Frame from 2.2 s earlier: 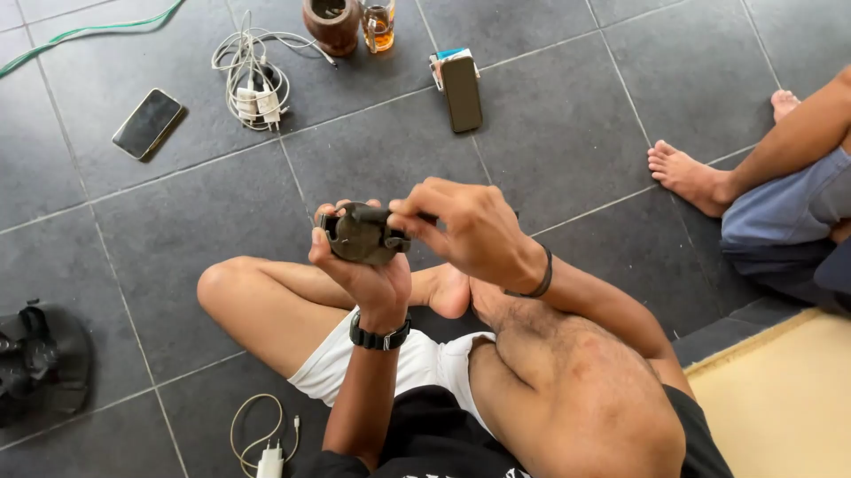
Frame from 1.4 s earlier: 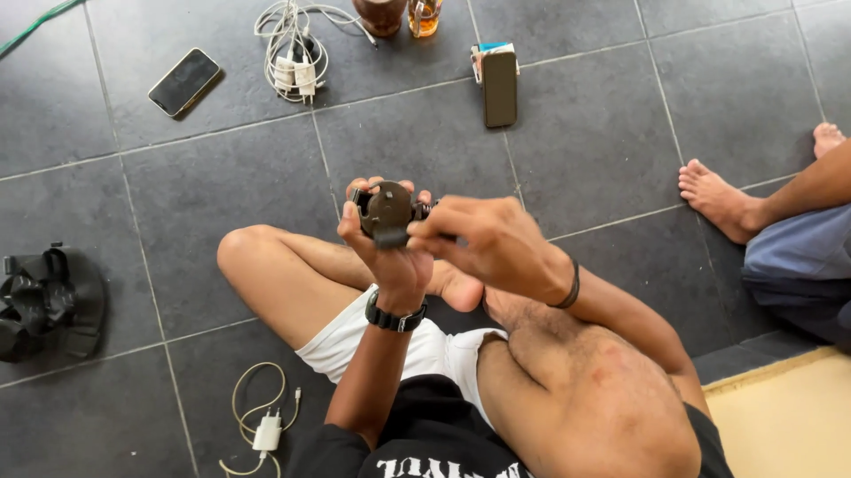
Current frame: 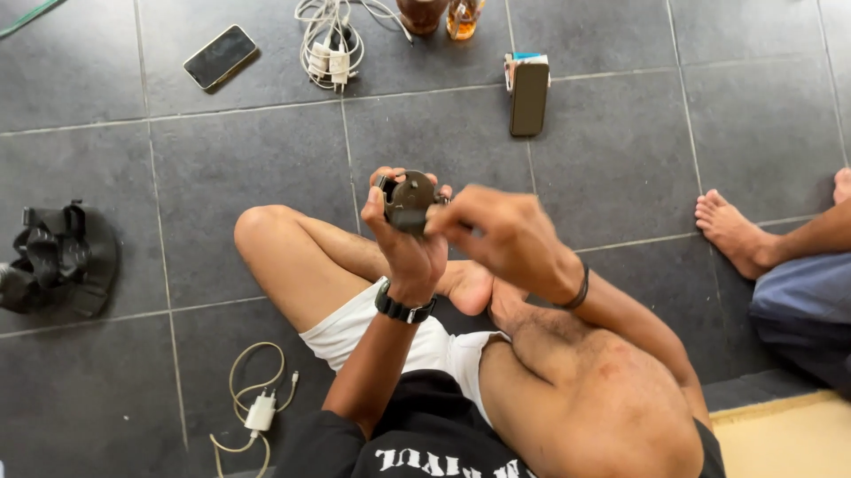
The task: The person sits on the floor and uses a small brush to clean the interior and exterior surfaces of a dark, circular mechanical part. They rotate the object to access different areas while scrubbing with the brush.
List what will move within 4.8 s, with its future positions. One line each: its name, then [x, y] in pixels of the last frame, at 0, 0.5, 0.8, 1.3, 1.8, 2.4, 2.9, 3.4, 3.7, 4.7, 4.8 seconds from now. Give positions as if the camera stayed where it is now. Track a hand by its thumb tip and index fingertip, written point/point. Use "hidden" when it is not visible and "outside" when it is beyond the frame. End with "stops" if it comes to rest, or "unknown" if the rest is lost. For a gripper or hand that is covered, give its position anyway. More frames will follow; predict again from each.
small black brush: [465, 226] [482, 198] [481, 211] [475, 227] [471, 228] [492, 213] [471, 225] [468, 233] [472, 223] [490, 210] [488, 219]
right hand: [440, 226]/[440, 229] [459, 196]/[465, 201] [455, 209]/[460, 212] [443, 228]/[451, 227] [442, 228]/[448, 229] [460, 208]/[463, 215] [441, 225]/[448, 226] [440, 234]/[443, 234] [451, 213]/[455, 218] [465, 209]/[471, 212] [460, 215]/[466, 219]

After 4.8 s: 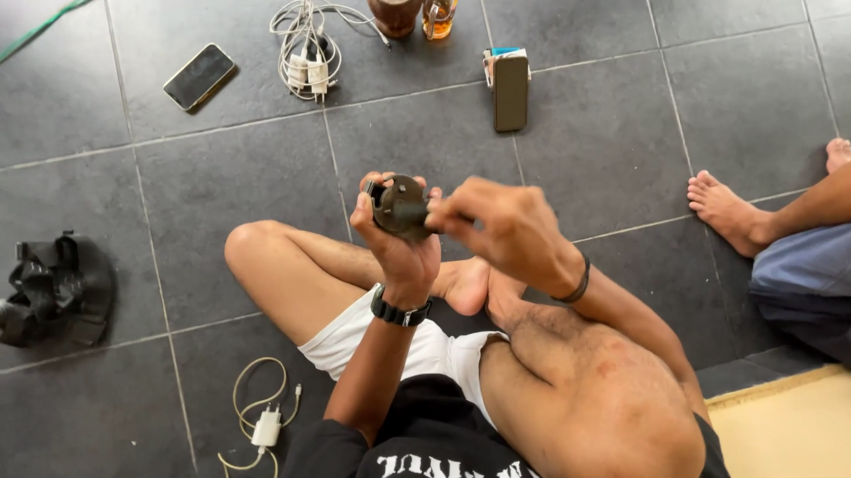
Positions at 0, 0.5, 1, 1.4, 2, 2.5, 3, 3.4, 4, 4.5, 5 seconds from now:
dark round mechanical part: [400, 208] [404, 215] [421, 225] [414, 220] [422, 223] [421, 216] [427, 219] stops
small black brush: [468, 220] [477, 196] [505, 172] [475, 200] [489, 194] [478, 210] [481, 212] [499, 202] [502, 186] [517, 177] [506, 191]
left hand: [357, 197]/[379, 184] [362, 200]/[380, 191] [382, 205]/[400, 197] [379, 204]/[398, 200] [388, 203]/[405, 197] stops
right hand: [439, 218]/[446, 223] [440, 205]/[458, 205] [464, 188]/[485, 185] [430, 235]/[459, 220] [441, 230]/[467, 208] [437, 245]/[459, 223] [443, 243]/[463, 224] [453, 227]/[475, 212] [460, 211]/[486, 196] [471, 198]/[499, 185] [459, 212]/[483, 194]

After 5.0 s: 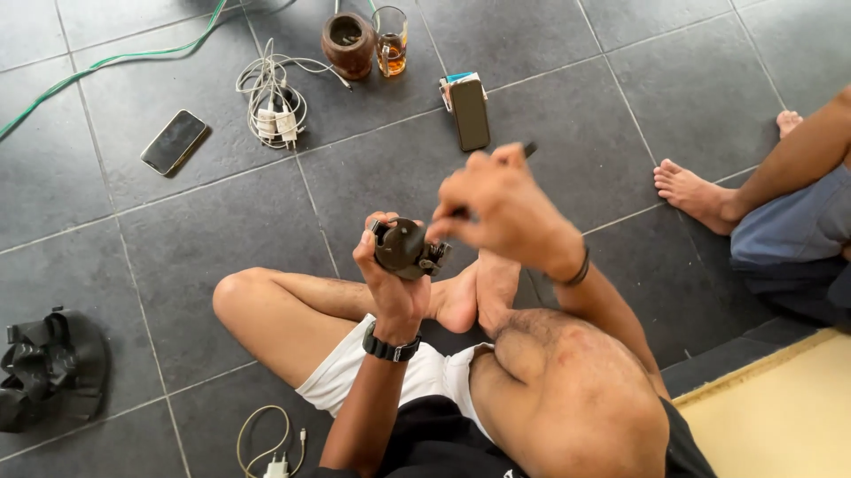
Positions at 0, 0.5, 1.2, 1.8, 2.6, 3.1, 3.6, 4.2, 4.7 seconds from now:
dark round mechanical part: [404, 250] [399, 248] [406, 249] [408, 247] [409, 248] [403, 249] [391, 251] [320, 310] [241, 389]
small black brush: [465, 210] [459, 223] [460, 216] [464, 207] [458, 211] [455, 221] [436, 230] [351, 241] [228, 316]
left hand: [362, 232]/[382, 226] [361, 232]/[380, 223] [367, 232]/[385, 224] [366, 230]/[385, 223] [365, 232]/[383, 223] [362, 234]/[380, 225] [358, 237]/[376, 227] [270, 316]/[292, 294] [190, 417]/[204, 382]
right hand: [425, 236]/[445, 216] [416, 252]/[437, 236] [423, 246]/[441, 227] [423, 235]/[442, 216] [419, 238]/[440, 219] [414, 247]/[435, 230] [407, 264]/[421, 245] [316, 299]/[345, 268] [221, 397]/[232, 351]

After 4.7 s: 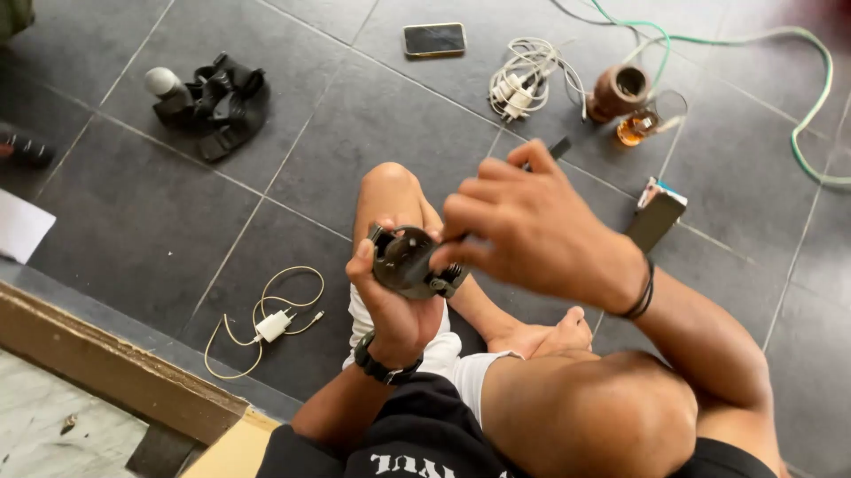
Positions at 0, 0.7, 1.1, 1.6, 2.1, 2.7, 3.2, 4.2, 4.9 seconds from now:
dark round mechanical part: [410, 262] [395, 270] [397, 271] [415, 267] [419, 272] [431, 270] [532, 274] [616, 310] [612, 309]
small black brush: [487, 212] [471, 215] [470, 214] [480, 207] [497, 213] [496, 248] [612, 278] [691, 339] [685, 343]
left hand: [364, 246]/[392, 232] [349, 255]/[374, 244] [349, 256]/[377, 243] [369, 246]/[393, 238] [375, 251]/[400, 241] [395, 247]/[424, 248] [508, 241]/[529, 241] [613, 277]/[623, 286] [611, 278]/[623, 288]
right hand: [423, 259]/[460, 237] [413, 260]/[447, 245] [411, 261]/[447, 242] [433, 253]/[468, 229] [441, 258]/[475, 238] [442, 299]/[475, 278] [541, 305]/[579, 293] [629, 334]/[664, 345] [624, 340]/[669, 353]

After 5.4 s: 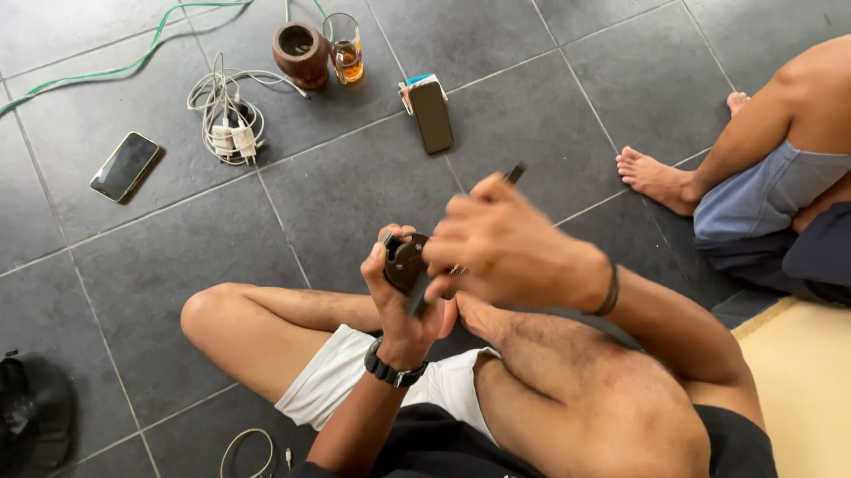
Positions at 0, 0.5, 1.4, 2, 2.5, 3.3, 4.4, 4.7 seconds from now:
small black brush: [461, 244] [467, 239] [467, 208] [455, 226] [463, 215] [464, 224] [451, 211] [454, 196]
left hand: [381, 244]/[398, 237] [383, 243]/[403, 239] [374, 249]/[394, 243] [370, 253]/[391, 245] [360, 254]/[381, 245] [373, 247]/[392, 243] [366, 243]/[384, 236] [364, 244]/[385, 236]
right hand: [422, 289]/[454, 268] [424, 284]/[459, 264] [428, 237]/[460, 221] [409, 269]/[444, 251] [419, 248]/[448, 233] [412, 267]/[437, 245] [403, 245]/[429, 231] [415, 218]/[442, 204]

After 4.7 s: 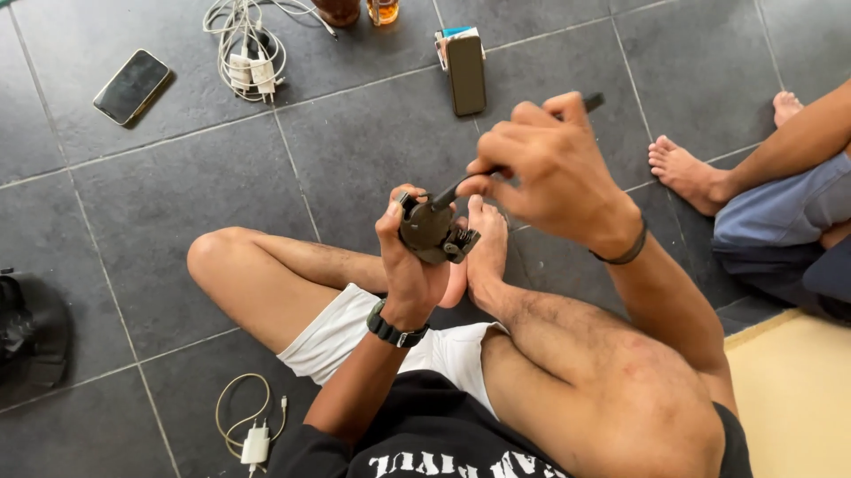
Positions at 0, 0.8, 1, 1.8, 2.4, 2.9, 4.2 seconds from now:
dark round mechanical part: [433, 231] [432, 231] [429, 233] [431, 231] [420, 236] [415, 251] [402, 227]
small black brush: [503, 165] [501, 173] [492, 173] [499, 176] [481, 217] [473, 233] [465, 155]
left hand: [392, 205]/[413, 198] [391, 202]/[411, 199] [385, 206]/[407, 202] [387, 204]/[405, 198] [389, 216]/[409, 212] [388, 228]/[407, 226] [346, 212]/[373, 197]
right hand: [456, 183]/[488, 171] [442, 205]/[478, 190] [445, 198]/[481, 181] [434, 215]/[469, 198] [435, 260]/[466, 220] [437, 270]/[463, 248] [420, 230]/[445, 172]

